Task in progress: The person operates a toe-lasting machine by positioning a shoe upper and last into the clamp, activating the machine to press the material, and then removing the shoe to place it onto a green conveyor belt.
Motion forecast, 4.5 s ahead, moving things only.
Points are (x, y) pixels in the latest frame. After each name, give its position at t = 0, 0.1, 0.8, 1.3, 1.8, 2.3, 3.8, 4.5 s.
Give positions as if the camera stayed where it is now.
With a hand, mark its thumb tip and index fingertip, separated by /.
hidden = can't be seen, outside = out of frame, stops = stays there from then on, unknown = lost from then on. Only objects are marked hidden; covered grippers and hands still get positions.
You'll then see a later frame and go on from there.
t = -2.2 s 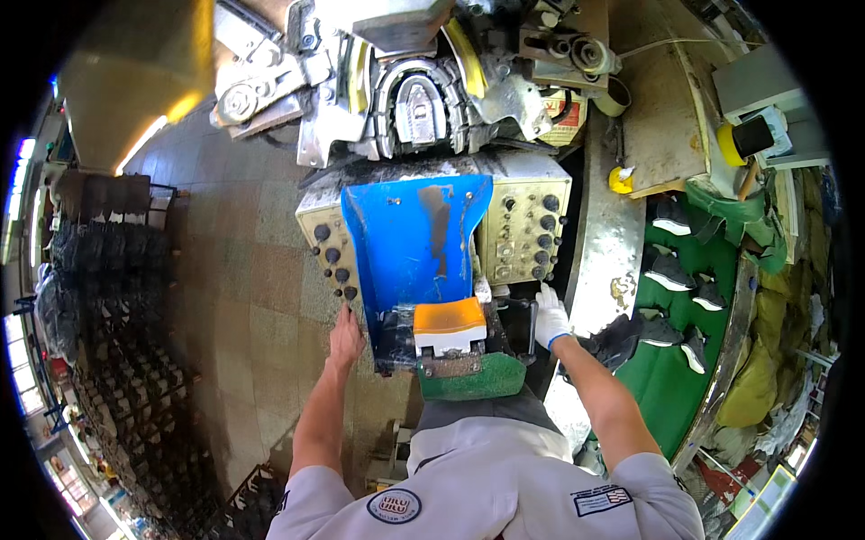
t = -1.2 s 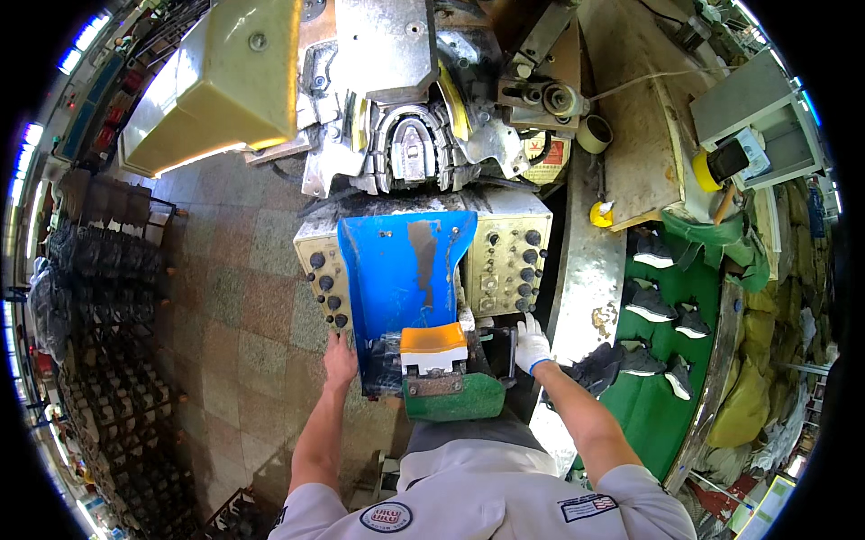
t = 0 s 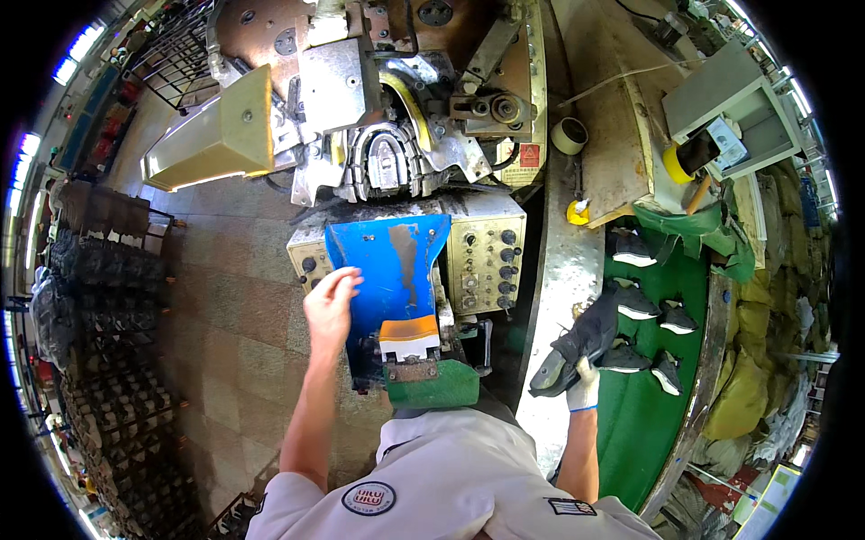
black shoe on a last: (577, 346) (568, 332) (401, 232) (383, 214) stops
black shoe on a last: (622, 358) (622, 358) (622, 358) (622, 358) (622, 358) (622, 358) (611, 370) (581, 322)
left hand: (349, 277)/(354, 270) (400, 269)/(406, 259) (365, 205)/(366, 198) (352, 206)/(366, 201) (353, 206)/(388, 210) (360, 219)/(384, 217) (383, 258)/(355, 252) (397, 252)/(365, 238)
right hand: (582, 359)/(578, 344) (581, 350)/(559, 327) (436, 223)/(427, 208) (412, 207)/(402, 205) (417, 202)/(404, 206) (421, 208)/(407, 207) (607, 359)/(597, 367) (599, 316)/(558, 307)

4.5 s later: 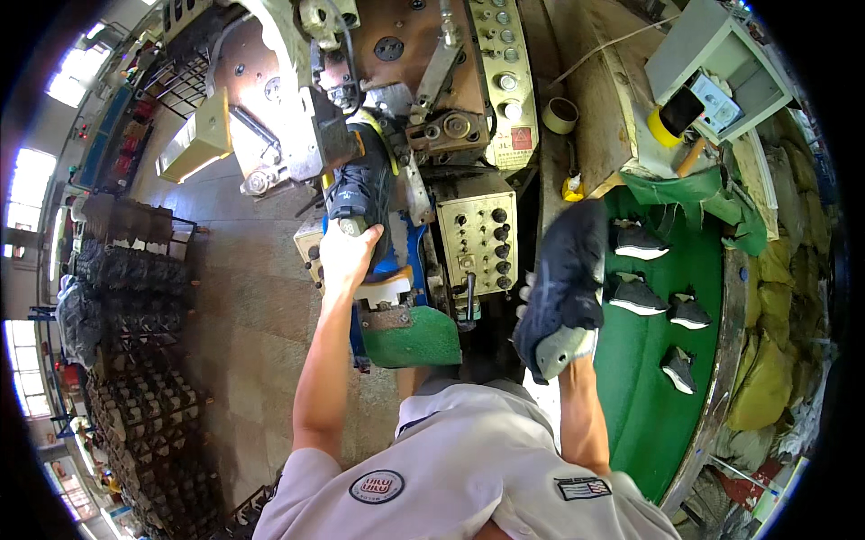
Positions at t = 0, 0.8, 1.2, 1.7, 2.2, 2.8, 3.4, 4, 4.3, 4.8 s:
black shoe on a last: (359, 193) (350, 301) (350, 301) (350, 301) (350, 301) (375, 292) (322, 327) (527, 326) (608, 345) (650, 357)
black shoe on a last: (564, 288) (363, 200) (359, 188) (359, 187) (367, 190) (370, 199) stops
left hand: (377, 228)/(351, 219) (339, 190)/(338, 185) (345, 194)/(373, 196) (345, 191)/(374, 196) (350, 198)/(382, 199) (394, 313)/(360, 301) (324, 351)/(321, 331) (445, 224)/(483, 243) (569, 270)/(571, 278) (602, 286)/(606, 290)
right hand: (585, 282)/(542, 275) (402, 191)/(397, 184) (397, 178)/(389, 177) (398, 176)/(388, 183) (405, 181)/(396, 181) (551, 264)/(532, 258) (496, 266)/(481, 255) (531, 283)/(519, 250) (591, 309)/(589, 274) (622, 327)/(621, 295)

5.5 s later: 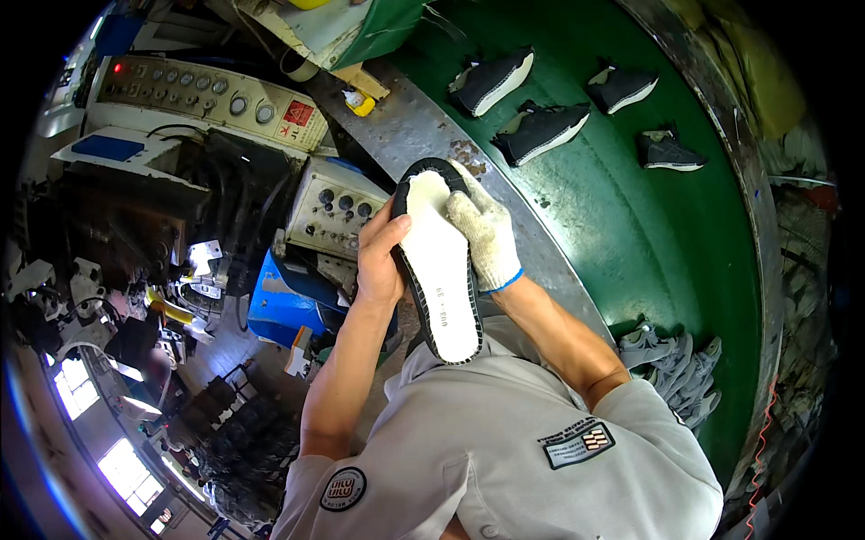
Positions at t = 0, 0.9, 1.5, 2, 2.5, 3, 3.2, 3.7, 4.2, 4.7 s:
black shoe on a last: (439, 261) (470, 240) (606, 219) (608, 219) (607, 240) stops
black shoe on a last: (308, 282) (308, 282) (308, 282) (308, 282) (308, 282) (327, 310) (314, 317) (221, 342) (305, 318) (490, 252)
left hand: (403, 219)/(420, 190) (425, 181)/(439, 190) (345, 260)/(346, 247) (279, 353)/(282, 346) (341, 350)/(350, 340) (348, 319)/(332, 316) (340, 326)/(329, 329) (243, 345)/(225, 346) (280, 291)/(297, 274) (454, 223)/(449, 208)
right hand: (450, 199)/(448, 170) (458, 208)/(468, 161) (579, 181)/(610, 165) (575, 225)/(587, 210) (506, 284)/(522, 262) (505, 262)/(517, 236) (482, 250)/(494, 224) (288, 310)/(286, 278) (326, 267)/(318, 253) (507, 204)/(492, 198)

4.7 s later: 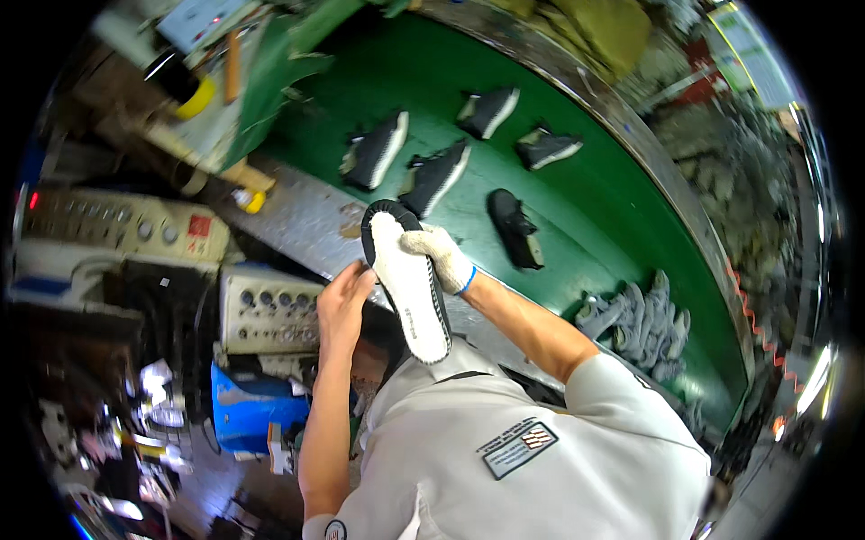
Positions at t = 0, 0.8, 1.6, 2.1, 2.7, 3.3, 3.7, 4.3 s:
black shoe on a last: (407, 281) (565, 245) (558, 232) stops
left hand: (368, 274)/(359, 264) (291, 392)/(279, 392) (273, 435)/(258, 436) (284, 428)/(271, 431) (281, 484)/(277, 476) (337, 458)/(344, 448) (323, 455)/(332, 440) (305, 457)/(313, 442)
right hand: (406, 239)/(391, 240) (542, 213)/(556, 214) (324, 347)/(334, 348) (392, 350)/(399, 354) (374, 341)/(376, 336) (362, 340)/(366, 343) (355, 267)/(355, 284) (328, 264)/(334, 287)

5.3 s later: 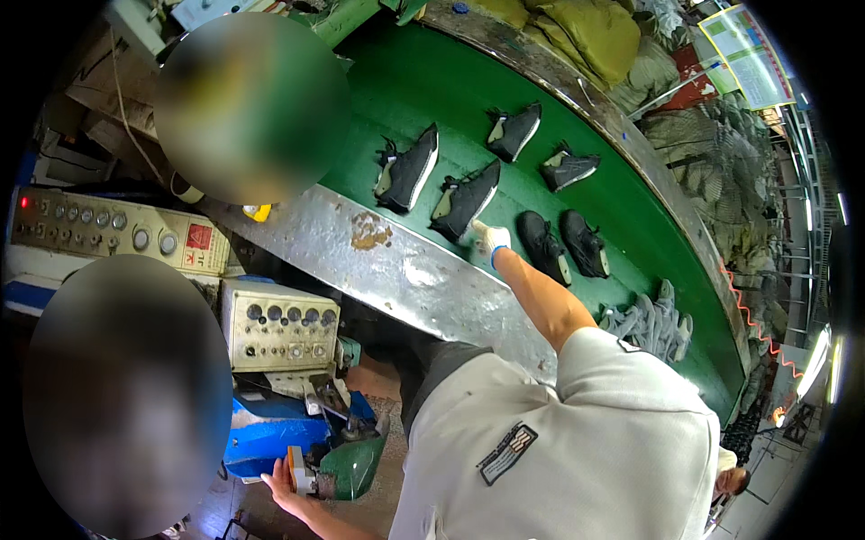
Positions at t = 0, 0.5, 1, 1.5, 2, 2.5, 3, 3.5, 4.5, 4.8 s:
black shoe on a last: (466, 201) (464, 207) (272, 402) (229, 452) (205, 461) (204, 460) (201, 460) (206, 451) (206, 450) (209, 460)
left hand: (263, 475)/(278, 460) (269, 469)/(282, 462) (227, 411)/(232, 400) (204, 464)/(200, 457) (188, 470)/(183, 470) (201, 469)/(204, 446) (197, 469)/(203, 447) (205, 461)/(214, 441) (209, 463)/(214, 444) (222, 494)/(214, 479)
right hand: (473, 222)/(476, 232) (465, 208)/(458, 209) (283, 357)/(274, 375) (214, 431)/(215, 423) (188, 441)/(187, 429) (192, 437)/(192, 429) (190, 436)/(195, 435) (198, 423)/(207, 429) (202, 433)/(217, 431) (270, 363)/(275, 359)

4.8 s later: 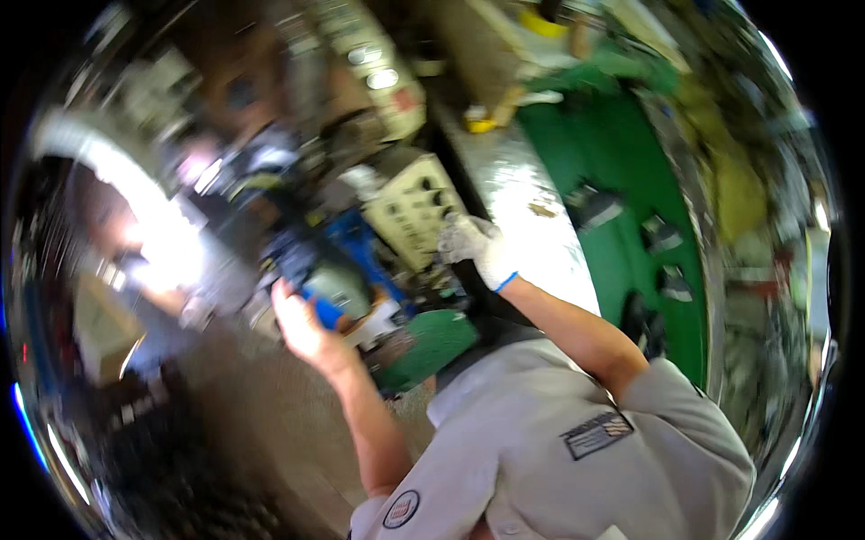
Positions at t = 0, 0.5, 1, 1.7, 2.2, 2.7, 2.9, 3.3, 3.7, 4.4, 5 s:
black shoe on a last: (308, 256) hidden hidden (277, 287) (378, 379) (378, 379) (378, 379) (378, 379) (378, 379) (378, 379) (395, 370)
black shoe on a last: (673, 283) (673, 283) (672, 286) (625, 224) (389, 268) (305, 258) (289, 260) (293, 255) (297, 253) (314, 245) (329, 238)
left hand: (292, 300)/(281, 283) (308, 265)/(294, 279) (381, 194)/(359, 196) (310, 337)/(298, 334) (312, 246)/(321, 254) (251, 250)/(246, 246) (252, 258)/(247, 249) (268, 269)/(291, 251) (278, 272)/(291, 253) (289, 273)/(317, 258) (405, 346)/(400, 344)
right hand: (459, 219)/(448, 224) (608, 283)/(602, 290) (672, 282)/(665, 295) (616, 222)/(597, 220) (414, 239)/(391, 234) (324, 229)/(313, 220) (302, 228)/(293, 221) (306, 225)/(299, 225) (313, 224)/(304, 231) (333, 220)/(324, 220) (485, 229)/(475, 216)

